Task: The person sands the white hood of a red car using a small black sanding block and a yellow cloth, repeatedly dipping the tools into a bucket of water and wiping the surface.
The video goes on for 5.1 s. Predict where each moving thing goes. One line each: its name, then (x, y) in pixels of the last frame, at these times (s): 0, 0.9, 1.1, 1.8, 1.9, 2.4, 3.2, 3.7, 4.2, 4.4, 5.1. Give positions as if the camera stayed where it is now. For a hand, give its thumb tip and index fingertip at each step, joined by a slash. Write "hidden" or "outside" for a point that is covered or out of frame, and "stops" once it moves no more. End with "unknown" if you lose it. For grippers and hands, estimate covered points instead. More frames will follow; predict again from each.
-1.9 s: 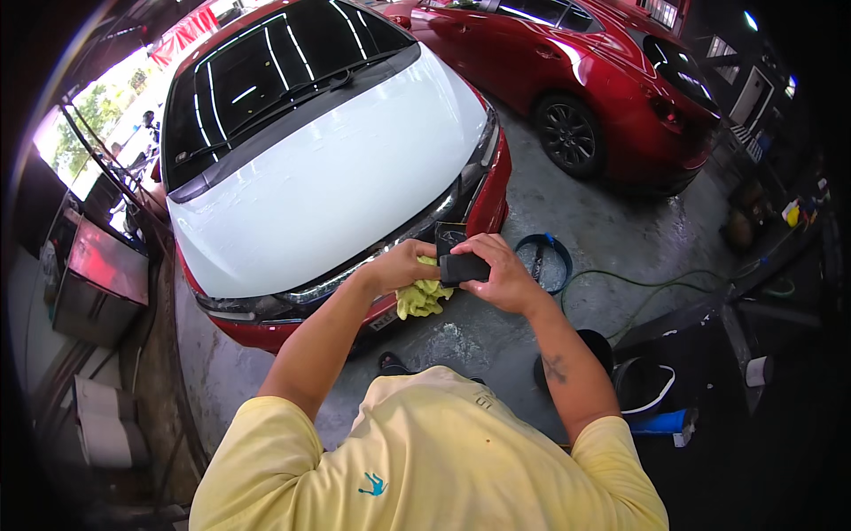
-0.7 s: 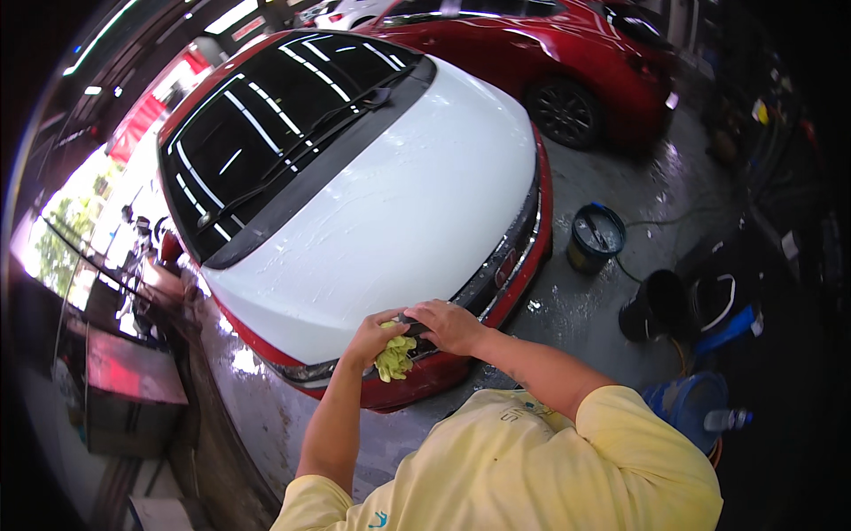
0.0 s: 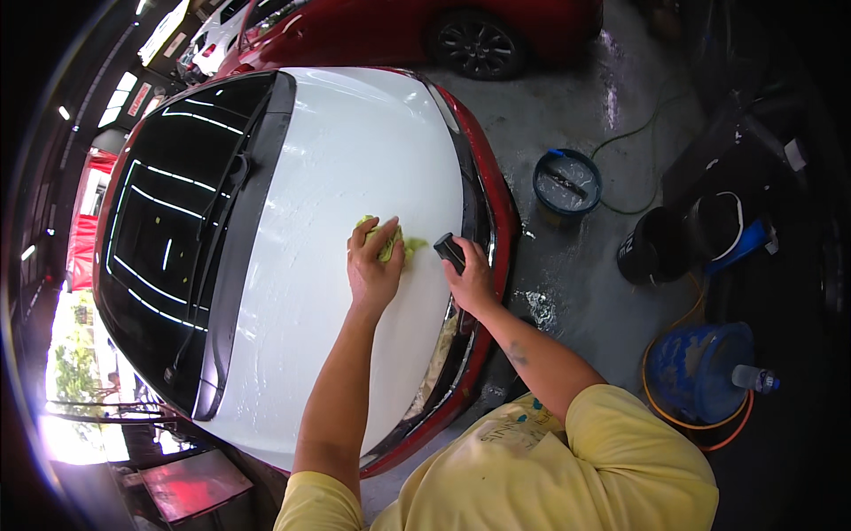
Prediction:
yellow cloth: (390, 243) (356, 196) (362, 187) (356, 198) stops
black sanding block: (451, 251) (421, 236) (436, 150) (412, 246) (416, 221) (413, 217) (435, 191) (447, 214) (451, 224) (448, 233) (456, 168)
left hand: (399, 245)/(391, 221) (370, 215)/(360, 187) (377, 208)/(367, 180) (373, 216)/(364, 188) stops
right hand: (447, 261)/(456, 238) (427, 249)/(419, 231) (434, 162)/(435, 146) (419, 250)/(413, 228) (424, 233)/(416, 216) (421, 228)/(413, 212) (437, 204)/(438, 185) (447, 231)/(451, 209) (450, 239)/(455, 220) (450, 247)/(452, 227) (457, 179)/(459, 163)

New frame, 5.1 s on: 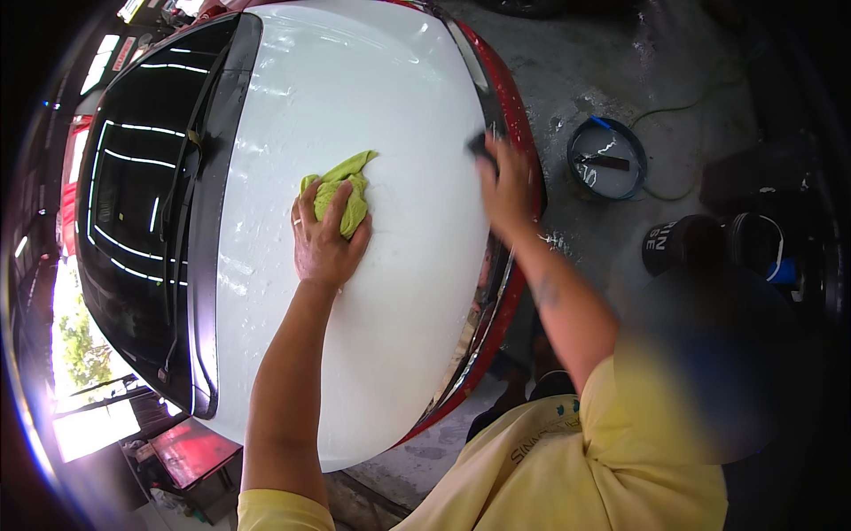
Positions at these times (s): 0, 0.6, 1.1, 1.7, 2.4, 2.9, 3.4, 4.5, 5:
yellow cloth: (340, 194) (333, 203) (328, 206) (339, 189) (343, 182) (338, 188) (336, 193) (323, 267) (327, 264)
black sanding block: (481, 149) (473, 270) (473, 295) (487, 249) (458, 297) (442, 317) (414, 333) (422, 373) (449, 334)
left hand: (364, 219)/(349, 182) (355, 228)/(341, 191) (347, 230)/(334, 193) (358, 209)/(341, 174) (364, 200)/(347, 165) (359, 206)/(342, 170) (368, 216)/(347, 180) (344, 288)/(331, 261) (349, 286)/(335, 257)
right hand: (481, 165)/(486, 143) (473, 268)/(481, 243) (466, 302)/(482, 277) (474, 258)/(495, 240) (453, 315)/(465, 295) (445, 328)/(449, 309) (421, 343)/(415, 331) (427, 381)/(422, 373) (452, 347)/(452, 333)

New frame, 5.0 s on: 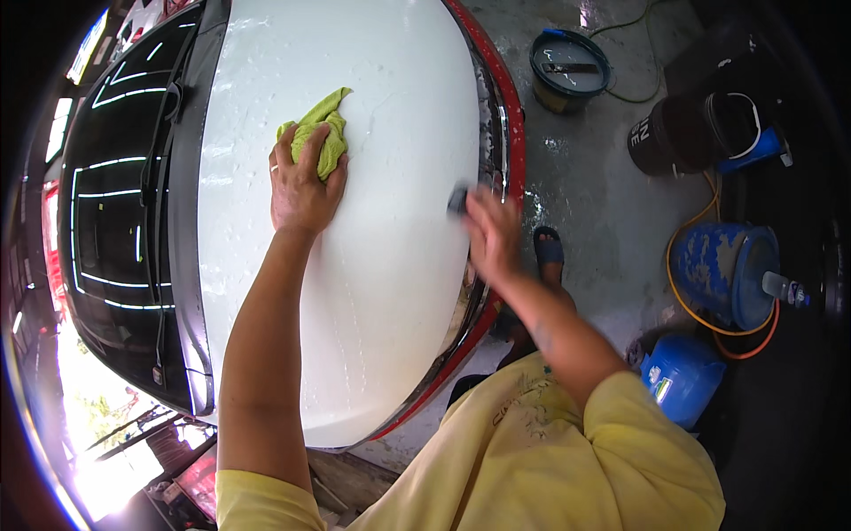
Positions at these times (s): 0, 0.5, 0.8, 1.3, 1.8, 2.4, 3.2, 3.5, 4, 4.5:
yellow cloth: (316, 135) (322, 135) (322, 135) (325, 132) (326, 133) (324, 142) (325, 136) (316, 153) (313, 140) (315, 133)
black sanding block: (461, 202) (436, 165) (415, 193) (408, 182) (398, 177) (398, 235) (447, 13) (418, 211) (433, 259) (434, 258)
left hand: (342, 159)/(325, 125) (346, 160)/(331, 125) (349, 161)/(333, 125) (349, 156)/(336, 121) (348, 158)/(336, 121) (349, 169)/(334, 132) (347, 169)/(336, 131) (340, 179)/(328, 142) (338, 165)/(323, 130) (336, 157)/(322, 123)
right hand: (469, 220)/(466, 198) (449, 178)/(436, 164) (429, 212)/(417, 190) (420, 199)/(407, 179) (407, 196)/(398, 174) (405, 221)/(391, 206) (445, 30)/(448, 20) (435, 216)/(417, 205) (447, 271)/(434, 252) (440, 274)/(438, 252)

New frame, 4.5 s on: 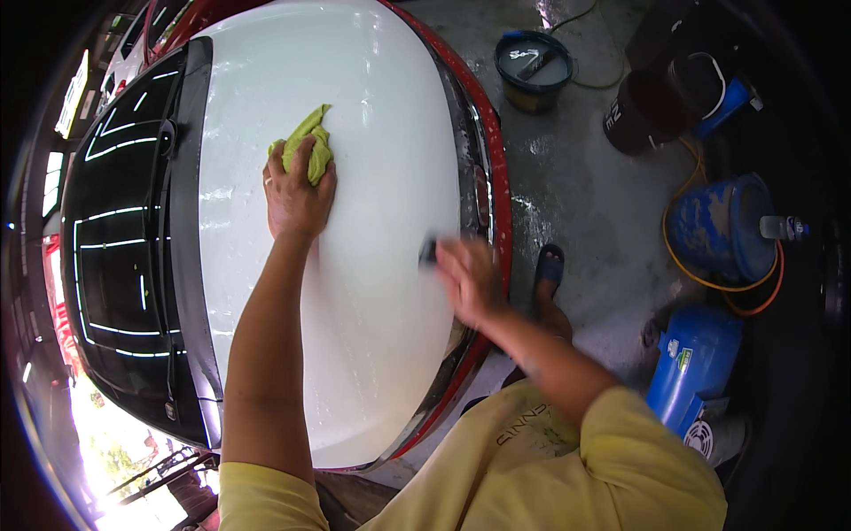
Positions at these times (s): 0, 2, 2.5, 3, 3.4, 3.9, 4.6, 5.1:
yellow cloth: (306, 147) (309, 142) (309, 152) (308, 157) (307, 169) (309, 164) (310, 150) (322, 321)
black sanding block: (432, 252) (457, 148) (450, 73) (431, 44) (419, 171) (406, 194) (406, 97) (430, 215)
left hand: (328, 168)/(311, 137) (330, 163)/(313, 133) (327, 179)/(313, 145) (327, 185)/(314, 150) (330, 194)/(316, 160) (332, 187)/(317, 153) (351, 174)/(320, 149) (331, 321)/(327, 324)
right hand: (441, 268)/(435, 245) (449, 168)/(463, 144) (446, 87)/(456, 74) (429, 60)/(431, 45) (436, 167)/(422, 155) (423, 184)/(409, 177) (410, 111)/(402, 90) (423, 227)/(433, 192)

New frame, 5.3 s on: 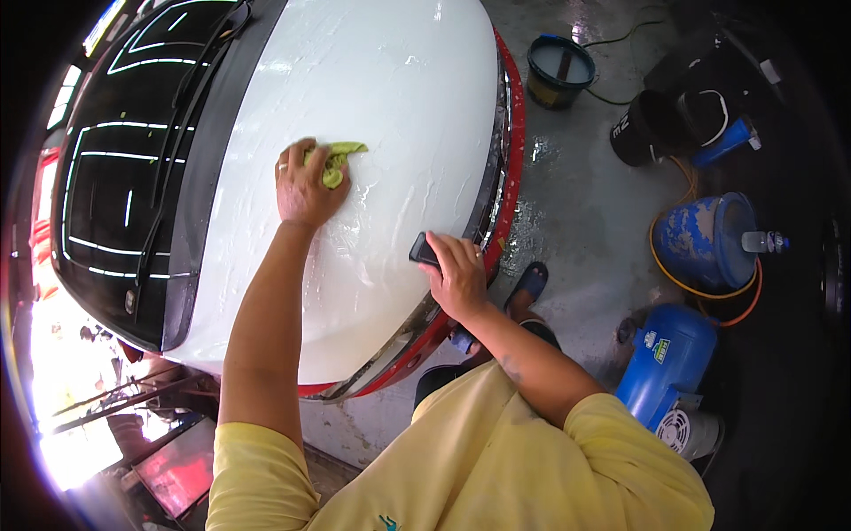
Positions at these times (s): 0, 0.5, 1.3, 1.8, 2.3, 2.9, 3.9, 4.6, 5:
yellow cloth: (331, 161) (341, 142) (353, 131) (350, 131) (344, 135) (333, 144) (342, 139) (339, 146) (341, 148)
black sanding block: (425, 250) (408, 232) (499, 100) (506, 116) (500, 131) (475, 158) (467, 125) (405, 227) (405, 198)
left hand: (339, 166)/(331, 151) (350, 146)/(338, 129) (359, 138)/(346, 124) (352, 139)/(340, 123) (348, 140)/(336, 126) (339, 148)/(328, 138) (351, 145)/(345, 130) (348, 152)/(342, 135) (349, 154)/(343, 136)
right hand: (422, 255)/(430, 223) (410, 229)/(417, 203) (486, 111)/(497, 98) (490, 131)/(503, 115) (490, 145)/(504, 128) (469, 166)/(483, 145) (460, 136)/(473, 117) (410, 227)/(411, 200) (410, 195)/(415, 169)

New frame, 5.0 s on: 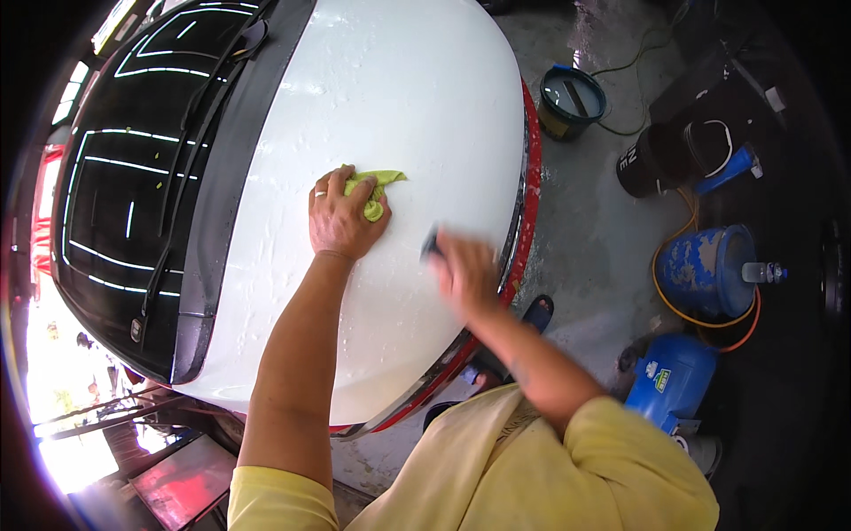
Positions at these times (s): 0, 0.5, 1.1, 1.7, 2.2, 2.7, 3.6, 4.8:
yellow cloth: (370, 192) (369, 191) (367, 188) (363, 180) (366, 180) (357, 191) (358, 176) (353, 205)
black sanding block: (433, 247) (460, 235) (468, 308) (509, 217) (518, 209) (505, 242) (483, 279) (516, 146)
left hand: (378, 200)/(372, 180) (377, 199)/(371, 179) (374, 194)/(368, 176) (372, 189)/(365, 172) (374, 190)/(368, 172) (365, 197)/(360, 178) (364, 184)/(356, 169) (357, 213)/(355, 191)
right hand: (438, 244)/(444, 217) (461, 233)/(470, 208) (467, 303)/(481, 280) (492, 237)/(513, 216) (502, 233)/(522, 212) (497, 241)/(512, 231) (469, 277)/(490, 265) (506, 154)/(522, 135)

